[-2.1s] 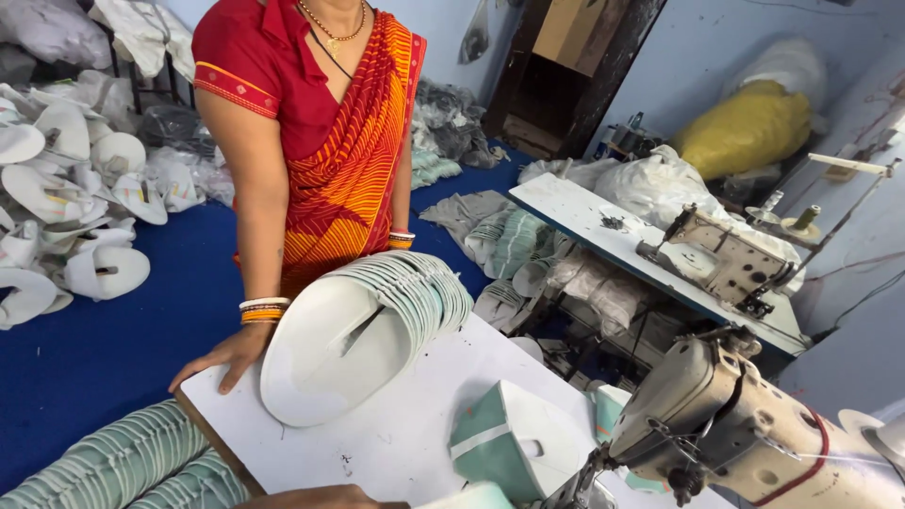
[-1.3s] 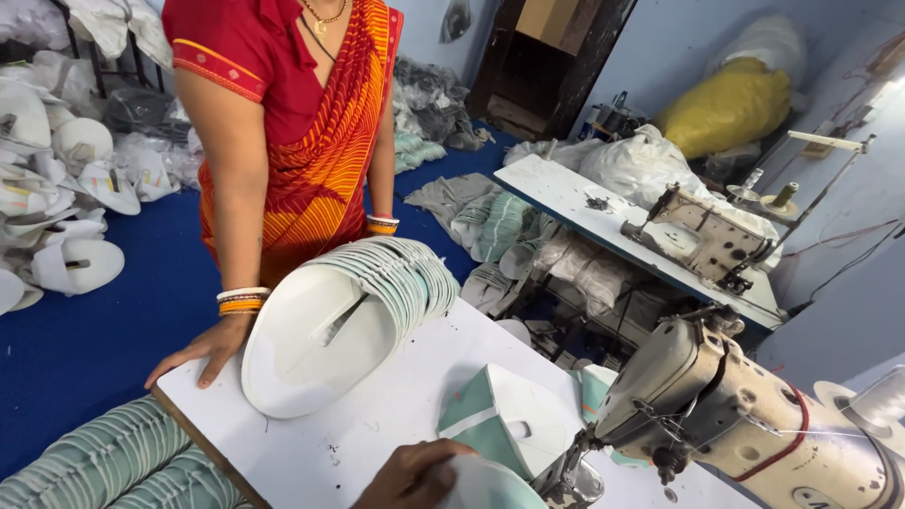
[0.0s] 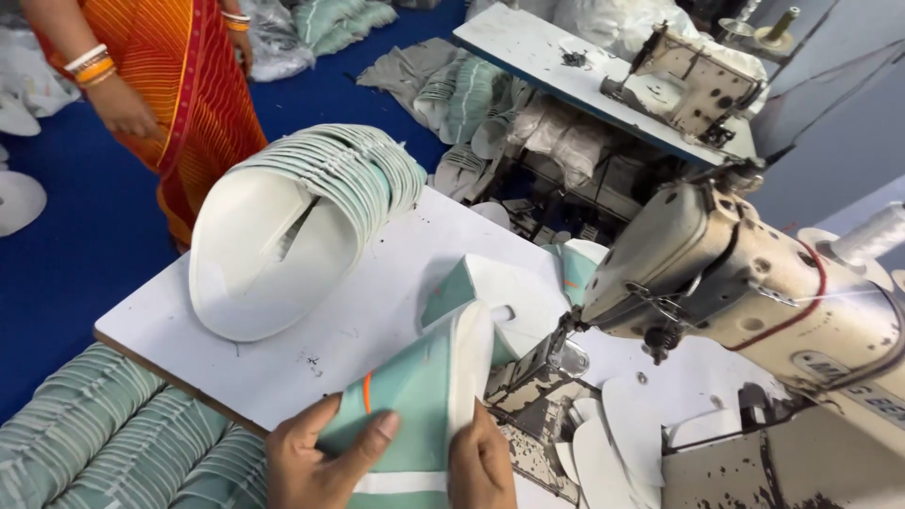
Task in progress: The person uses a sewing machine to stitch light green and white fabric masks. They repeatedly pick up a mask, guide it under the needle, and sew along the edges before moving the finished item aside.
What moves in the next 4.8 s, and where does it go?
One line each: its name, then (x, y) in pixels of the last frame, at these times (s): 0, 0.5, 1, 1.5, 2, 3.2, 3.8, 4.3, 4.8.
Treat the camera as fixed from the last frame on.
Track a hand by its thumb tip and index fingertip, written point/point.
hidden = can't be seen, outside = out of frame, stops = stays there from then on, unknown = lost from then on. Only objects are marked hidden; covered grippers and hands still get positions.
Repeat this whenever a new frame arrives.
mint green and white fabric piece with orange marks: (410, 417) (403, 426) (464, 405) (492, 372) (485, 373) (496, 382) (498, 384) (496, 384) (489, 371)
mint green and white fabric piece with orange marks: (495, 301) (495, 301) (495, 301) (495, 301) (495, 301) (519, 289) (498, 286) (518, 278) (640, 338)
left hand: (390, 421)/(381, 404) (374, 422)/(381, 420) (487, 382)/(477, 380) (523, 333)/(522, 332) (525, 337)/(524, 332) (522, 343)/(510, 346) (530, 347)/(525, 345) (529, 347)/(525, 342) (515, 337)/(516, 328)
right hand: (469, 416)/(448, 382) (391, 461)/(411, 408) (490, 404)/(480, 393) (525, 348)/(505, 347) (512, 360)/(501, 355) (544, 370)/(552, 330) (540, 307)/(540, 307) (550, 324)/(558, 320) (585, 398)/(590, 403)

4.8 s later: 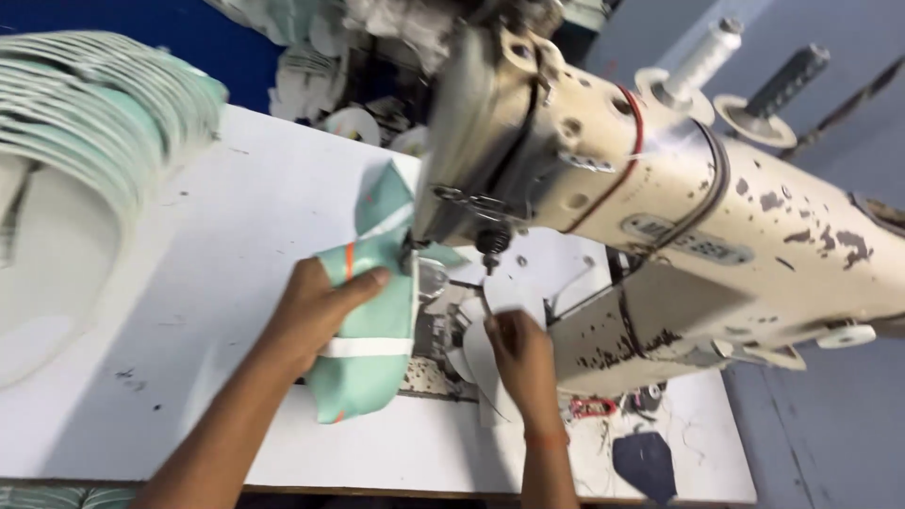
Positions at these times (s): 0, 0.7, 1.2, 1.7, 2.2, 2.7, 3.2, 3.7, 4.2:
mint green and white fabric piece with orange marks: (363, 325) (365, 332) (359, 333) (355, 335) (356, 342) (365, 333) (370, 329) (371, 313) (375, 306)
mint green and white fabric piece with orange marks: (392, 209) (392, 209) (392, 209) (392, 209) (477, 273) (465, 268) stops
red thread snips: (591, 407) (604, 410) (500, 306) (452, 248) (514, 332) (576, 416) (589, 441) stops
left hand: (382, 279)/(386, 268) (388, 280)/(381, 269) (385, 279)/(380, 271) (381, 284)/(375, 279) (384, 288)/(378, 283) (389, 285)/(386, 274) (394, 279)/(396, 274) (395, 258)/(396, 254) (378, 312)/(342, 241)
right hand: (487, 318)/(495, 320) (598, 427)/(587, 395) (496, 317)/(508, 303) (448, 256)/(456, 254) (496, 239)/(490, 246) (576, 423)/(581, 416) (430, 353)/(423, 344) (411, 327)/(399, 332) (415, 366)/(411, 367)

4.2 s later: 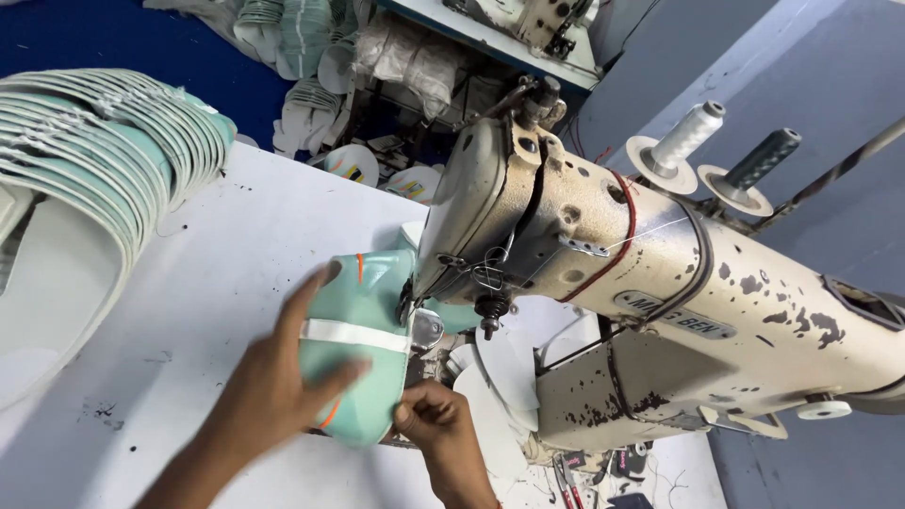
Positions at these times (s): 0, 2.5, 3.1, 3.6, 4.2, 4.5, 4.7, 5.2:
mint green and white fabric piece with orange marks: (359, 344) (329, 235) (325, 280) (343, 289) stops
mint green and white fabric piece with orange marks: (450, 314) (450, 314) (450, 314) (474, 304) (479, 294) (482, 289) stops
flat white oval fabric panel: hidden hidden hidden (475, 424) (468, 403) (471, 403) (465, 399) (475, 393)
left hand: (362, 354)/(331, 279) (327, 298)/(277, 248) (335, 355)/(347, 304) (315, 421)/(318, 385) (297, 458)/(296, 440) (306, 464)/(308, 449) (376, 448)/(380, 428) (456, 408)/(481, 395)
right hand: (395, 407)/(391, 407) outside (803, 448)/(819, 447) (474, 305)/(505, 287) (462, 436)/(497, 403) (467, 433)/(499, 408) (461, 431)/(492, 408) (470, 436)/(504, 404)

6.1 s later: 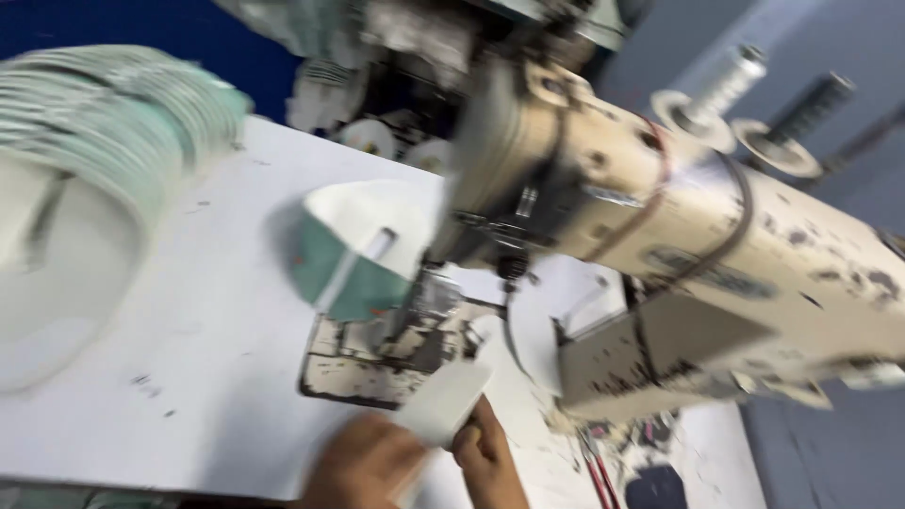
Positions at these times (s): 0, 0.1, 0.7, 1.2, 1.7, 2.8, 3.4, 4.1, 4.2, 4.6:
mint green and white fabric piece with orange marks: (64, 269) (64, 269) outside (4, 403) (285, 428) outside outside outside outside (355, 360)
flat white oval fabric panel: (438, 407) (437, 406) (423, 415) (412, 425) (412, 418) (350, 408) (388, 401) (356, 410) (337, 403) hidden
left hand: (403, 472)/(416, 452) (405, 494)/(419, 473) (13, 342)/outside outside/(29, 458) (258, 449)/(242, 399) (241, 486)/(239, 477) outside/(245, 462) (242, 501)/(264, 456) (242, 497)/(240, 437) (381, 333)/(368, 355)
right hand: (456, 426)/(463, 395) (443, 404)/(447, 384) (423, 440)/(436, 423) (400, 426)/(378, 415) (424, 385)/(409, 355) (321, 455)/(319, 407) (397, 389)/(365, 396) outside/(306, 463) outside/(308, 455) (410, 354)/(396, 365)

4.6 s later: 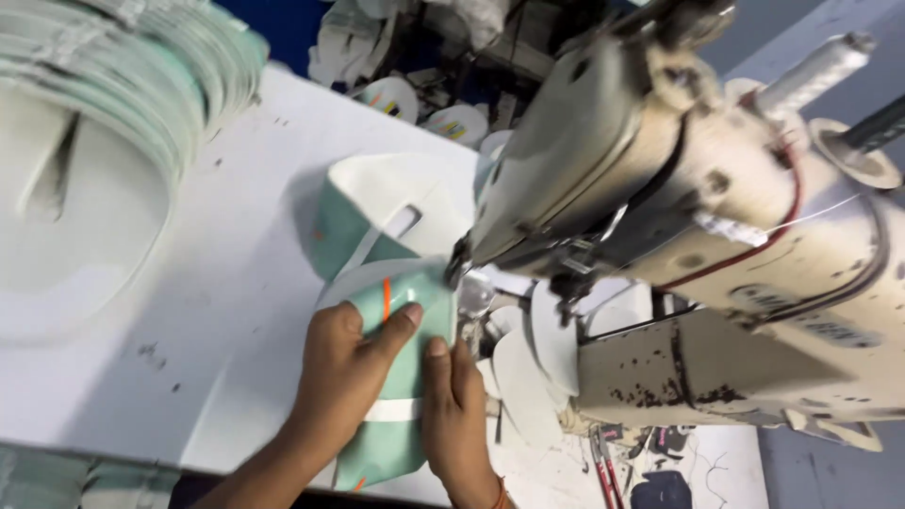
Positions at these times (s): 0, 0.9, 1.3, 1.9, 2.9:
mint green and white fabric piece with orange marks: (389, 212) (389, 212) (417, 202) (414, 146) (414, 146)
mint green and white fabric piece with orange marks: (389, 368) (402, 346) (414, 347) (408, 339) (397, 327)
left hand: (411, 320)/(393, 342) (428, 287)/(425, 292) (443, 293)/(417, 313) (433, 278)/(397, 308) (411, 377)/(398, 283)
right hand: (439, 346)/(420, 353) (758, 407)/(781, 423) (458, 268)/(456, 248) (484, 329)/(471, 341) (435, 385)/(429, 389)

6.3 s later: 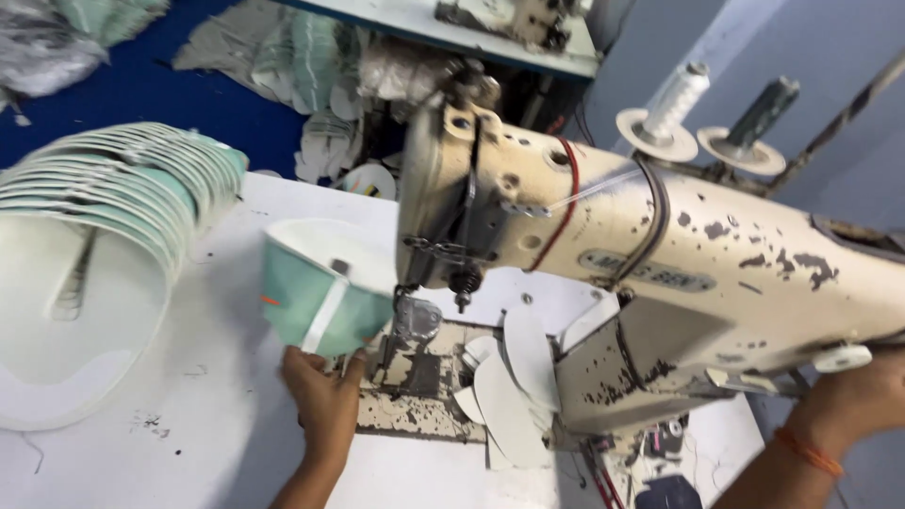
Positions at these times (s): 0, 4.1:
mint green and white fabric piece with orange marks: (328, 287) (348, 316)
mint green and white fabric piece: (78, 318) (34, 336)
left hand: (358, 355)/(294, 331) (38, 359)/(22, 343)

